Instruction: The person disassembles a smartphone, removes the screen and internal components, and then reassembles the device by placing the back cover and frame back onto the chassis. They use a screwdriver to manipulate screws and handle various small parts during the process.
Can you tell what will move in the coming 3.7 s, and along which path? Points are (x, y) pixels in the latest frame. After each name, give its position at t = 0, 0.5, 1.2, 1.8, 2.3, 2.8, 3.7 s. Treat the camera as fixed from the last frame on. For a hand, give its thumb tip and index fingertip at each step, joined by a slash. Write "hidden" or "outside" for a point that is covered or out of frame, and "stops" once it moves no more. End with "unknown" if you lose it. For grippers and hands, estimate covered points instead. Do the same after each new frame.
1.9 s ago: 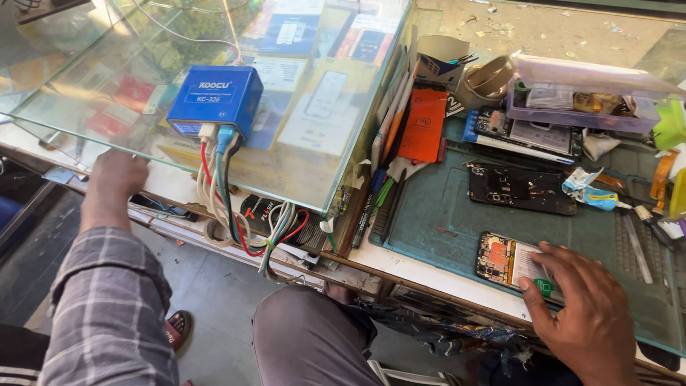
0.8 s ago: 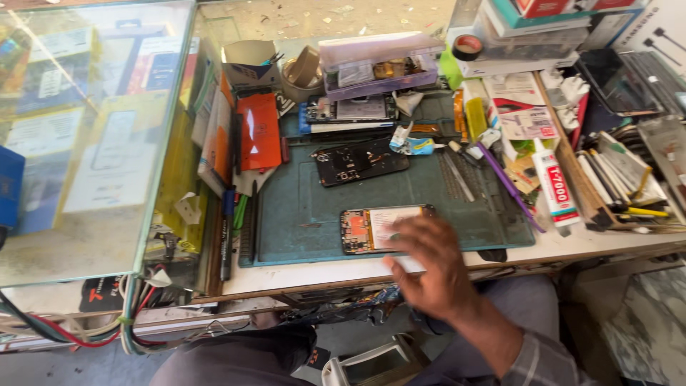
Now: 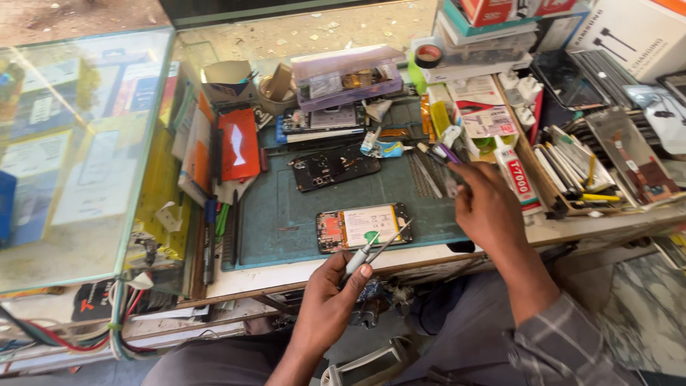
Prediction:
silver precision screwdriver: (358, 258) (383, 279) (428, 181) (422, 183) stops
metal tweezers: (384, 246) (400, 220) (422, 186) (433, 175) hidden hidden hidden
dark phone panel in clear plastic sleeve: hidden (460, 110) (460, 110) (488, 83) hidden hidden hidden
left hand: (369, 270)/(366, 275) (399, 277)/(388, 248) (376, 293)/(373, 273) (391, 317)/(390, 292) (375, 320)/(377, 294) (338, 336)/(342, 298) outside
right hand: (460, 185)/(453, 161) (392, 265)/(366, 244) (416, 182)/(439, 169) (500, 111)/(511, 96) unknown

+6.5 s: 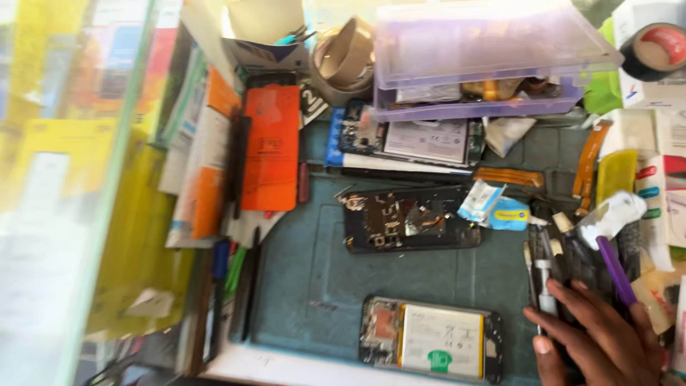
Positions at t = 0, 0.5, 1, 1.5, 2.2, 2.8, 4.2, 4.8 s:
opened phone with green battery sticker: (431, 340) (431, 340) (431, 340) (431, 340) (352, 224) (353, 221) (346, 220) (341, 215)
black phone back frame: (412, 219) (412, 219) (412, 219) (412, 219) (412, 219) (325, 162) (337, 161) (337, 161)
silver precision screwdriver: (546, 281) (546, 281) (423, 181) (427, 170) (339, 155) (342, 162) (371, 104) (395, 112)
crumpled blue glue tube: (496, 208) (496, 208) (496, 208) (496, 208) (496, 208) (496, 208) (496, 208) (382, 124)
right hand: (535, 332)/(530, 311) (437, 214)/(437, 202) (420, 190)/(422, 180) (433, 182)/(435, 162) (340, 168)/(334, 147) (347, 172)/(336, 154) (362, 115)/(357, 118) (389, 125)/(399, 112)

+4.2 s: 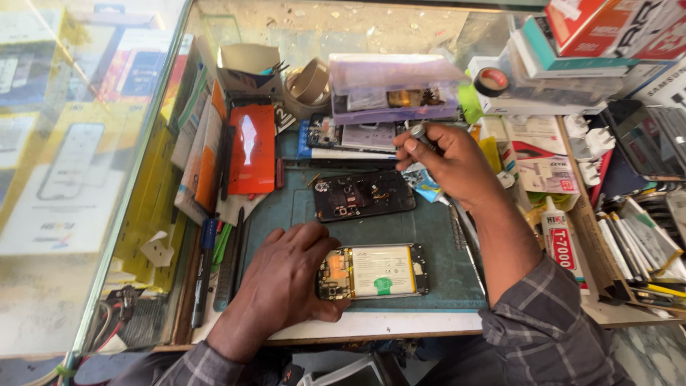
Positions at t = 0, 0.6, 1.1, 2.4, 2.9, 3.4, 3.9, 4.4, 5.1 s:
black phone back frame: (363, 195) (363, 195) (363, 195) (363, 201) (386, 206) stops
silver precision screwdriver: (421, 136) (443, 145) (498, 126) (403, 191) (422, 190) (435, 168) (440, 177) (434, 148) (382, 205)
crumpled blue glue tube: (426, 183) (429, 165) (489, 143) (500, 139) stops
left hand: (338, 312)/(332, 244) (336, 305)/(340, 234) (343, 297)/(340, 244) (347, 299)/(345, 237) (329, 237)/(324, 206) (307, 187)/(301, 181) (303, 186)/(294, 186) (324, 189)/(318, 183) (355, 221)/(347, 218)
right hand: (404, 144)/(396, 144) (431, 157)/(445, 142) (487, 134)/(501, 116) (399, 207)/(411, 209) (416, 210)/(424, 212) (428, 182)/(432, 171) (434, 192)/(440, 180) (423, 154)/(425, 144) (362, 220)/(362, 209)

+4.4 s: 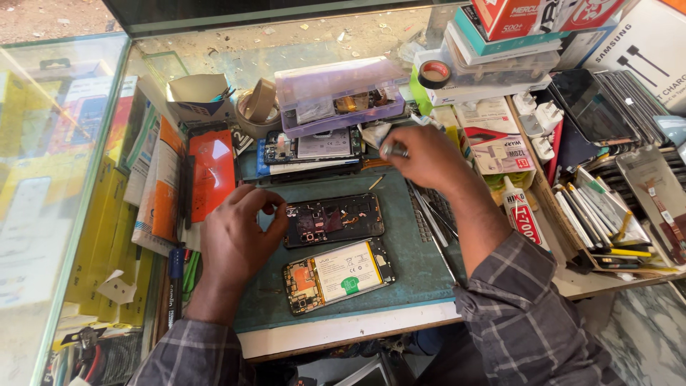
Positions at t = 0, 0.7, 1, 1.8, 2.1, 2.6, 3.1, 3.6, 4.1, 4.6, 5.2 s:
opened phone with green battery sticker: (339, 276) (339, 276) (339, 276) (341, 274) (342, 273) (342, 245) (336, 218) (335, 216) (315, 205) stops
silver precision screwdriver: (394, 150) (343, 215) (354, 201) (410, 149) (410, 144) (401, 142) (400, 149) (388, 154) (373, 160) stops
left hand: (285, 208)/(279, 203) (318, 234)/(310, 232) (316, 231)/(310, 224) (333, 317)/(324, 250) (332, 312)/(324, 256) (329, 283)/(328, 218) (324, 251)/(318, 199) (325, 246)/(318, 193) (308, 233)/(297, 184) (303, 206)/(260, 155) (301, 199)/(272, 155)
right hand: (385, 157)/(386, 147) (327, 232)/(327, 221) (342, 209)/(340, 202) (397, 157)/(411, 150) (396, 150)/(409, 146) (391, 149)/(398, 143) (387, 154)/(392, 147) (376, 160)/(379, 149) (362, 168)/(360, 143) stops

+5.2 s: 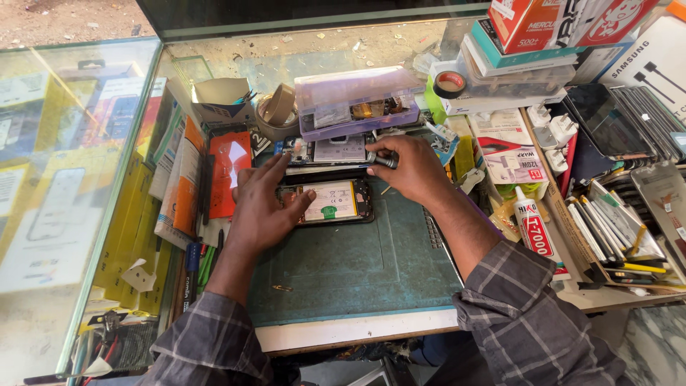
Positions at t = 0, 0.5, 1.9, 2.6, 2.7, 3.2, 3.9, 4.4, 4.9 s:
opened phone with white battery and blue edge: (330, 151) (327, 151) (348, 262) (354, 261) stops
silver precision screwdriver: (382, 160) (392, 155) (390, 238) (390, 225) (390, 224) (399, 201) (397, 197) (398, 194) (383, 182)
left hand: (310, 197)/(283, 154) (277, 178)/(267, 157) (295, 292)/(299, 277) (306, 290)/(300, 278) (304, 288)/(298, 273) (279, 292)/(279, 286) (279, 292)/(272, 287) (273, 276)/(269, 270) (296, 239)/(293, 231)
right hand: (368, 171)/(367, 146) (375, 160)/(373, 146) (394, 260)/(379, 246) (389, 245)/(391, 234) (387, 245)/(391, 233) (385, 218)/(395, 209) (387, 213)/(393, 197) (387, 211)/(394, 195) (365, 206)/(362, 195)

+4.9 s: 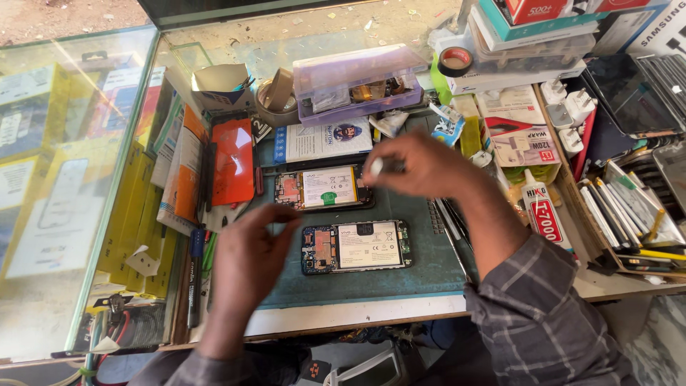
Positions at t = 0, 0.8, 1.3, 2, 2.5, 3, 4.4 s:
opened phone with white battery and blue edge: (356, 247) (356, 247) (357, 251) (348, 255) stops
silver precision screwdriver: (385, 166) (424, 165) (396, 196) hidden hidden hidden hidden
left hand: (297, 224)/(293, 217) (307, 248)/(298, 231) (322, 287)/(306, 218) (305, 295)/(291, 227) (298, 297)/(289, 244) stops
right hand: (366, 192)/(364, 180) (416, 183)/(424, 168) (399, 214)/(401, 195) (354, 221)/(367, 208) (323, 245)/(334, 239) (325, 249)/(335, 242) (333, 244)/(335, 233)

